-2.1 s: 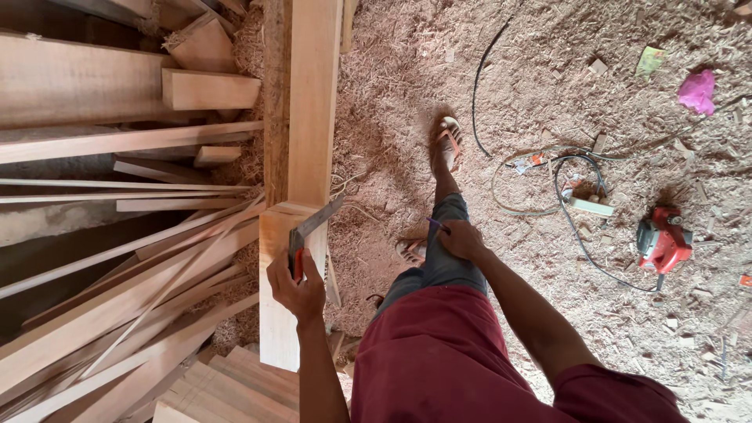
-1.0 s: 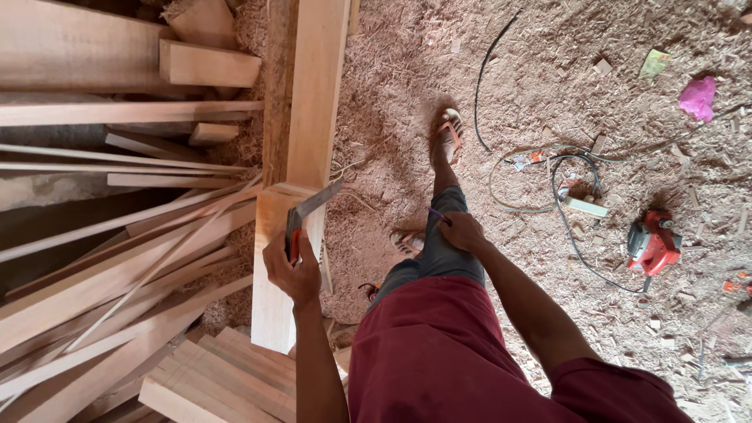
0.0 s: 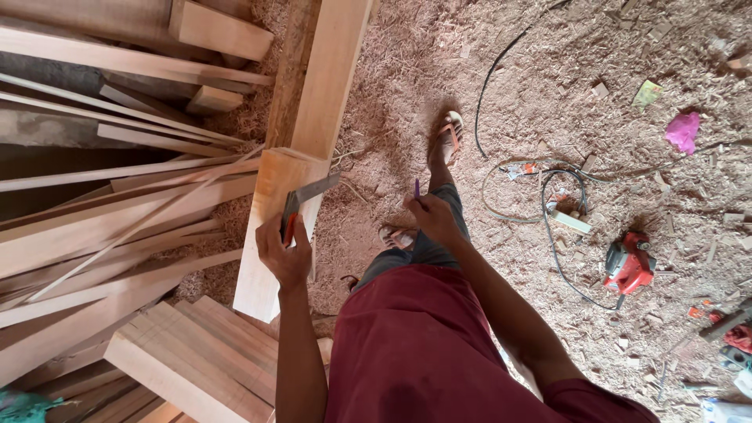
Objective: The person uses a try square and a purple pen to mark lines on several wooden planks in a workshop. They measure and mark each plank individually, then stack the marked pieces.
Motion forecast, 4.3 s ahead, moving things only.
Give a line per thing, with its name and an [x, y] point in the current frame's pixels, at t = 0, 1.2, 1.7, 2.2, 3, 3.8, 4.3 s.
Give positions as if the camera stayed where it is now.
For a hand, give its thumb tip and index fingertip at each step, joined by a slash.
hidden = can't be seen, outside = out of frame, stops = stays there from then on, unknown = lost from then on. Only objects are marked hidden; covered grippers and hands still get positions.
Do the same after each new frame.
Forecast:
purple pen: [417, 192] [392, 203] [362, 186] [354, 186] [389, 185] [382, 188] [360, 191]
right hand: [408, 202]/[410, 206] [378, 207]/[380, 215] [352, 183]/[348, 178] [339, 182]/[335, 180] [381, 179]/[371, 181] [374, 184]/[365, 184] [349, 188]/[345, 182]

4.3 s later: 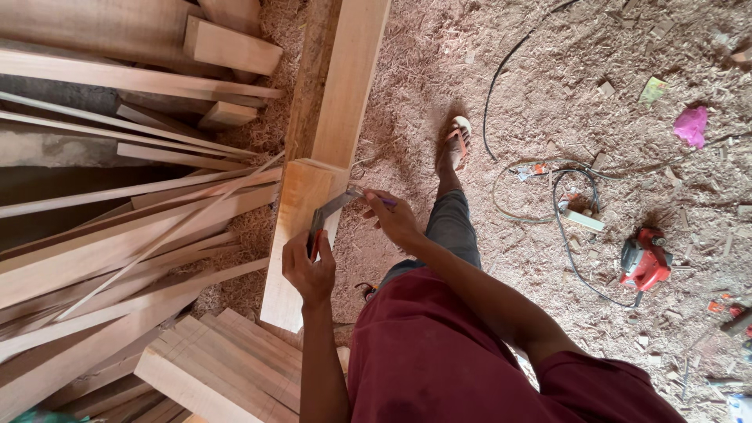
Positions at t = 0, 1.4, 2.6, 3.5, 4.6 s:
try square with orange handle: [322, 214] [357, 274] [445, 362] [413, 310] [312, 281]
purple pen: [382, 199] [470, 217] [518, 240] [406, 352] [431, 301]
left hand: [322, 232]/[310, 232] [355, 275]/[357, 280] [448, 357]/[445, 362] [390, 346]/[383, 312] [410, 311]/[399, 289]
right hand: [372, 196]/[366, 190] [462, 223]/[455, 213] [518, 258]/[506, 261] [417, 322]/[405, 310] [316, 270]/[310, 259]

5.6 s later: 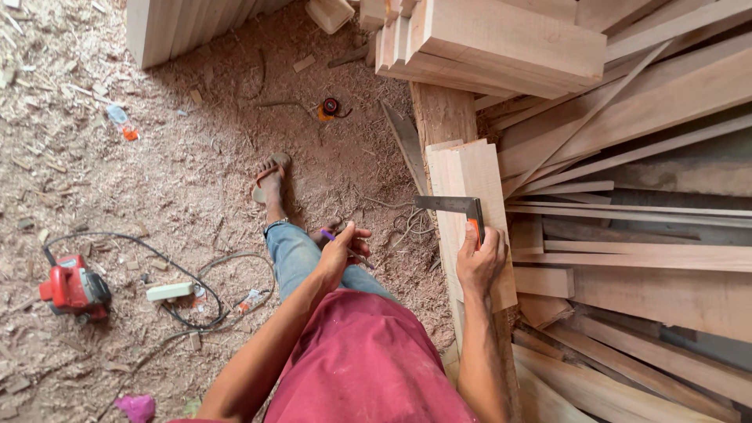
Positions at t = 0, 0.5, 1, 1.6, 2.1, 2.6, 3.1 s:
purple pen: [336, 240] [354, 238] [383, 224] [403, 205] [412, 199] [426, 194] [387, 205]
left hand: [350, 223]/[368, 235] [374, 228]/[382, 242] [402, 223]/[406, 220] [420, 199]/[419, 196] [429, 193]/[427, 191] [451, 188]/[458, 192] [408, 197]/[413, 199]

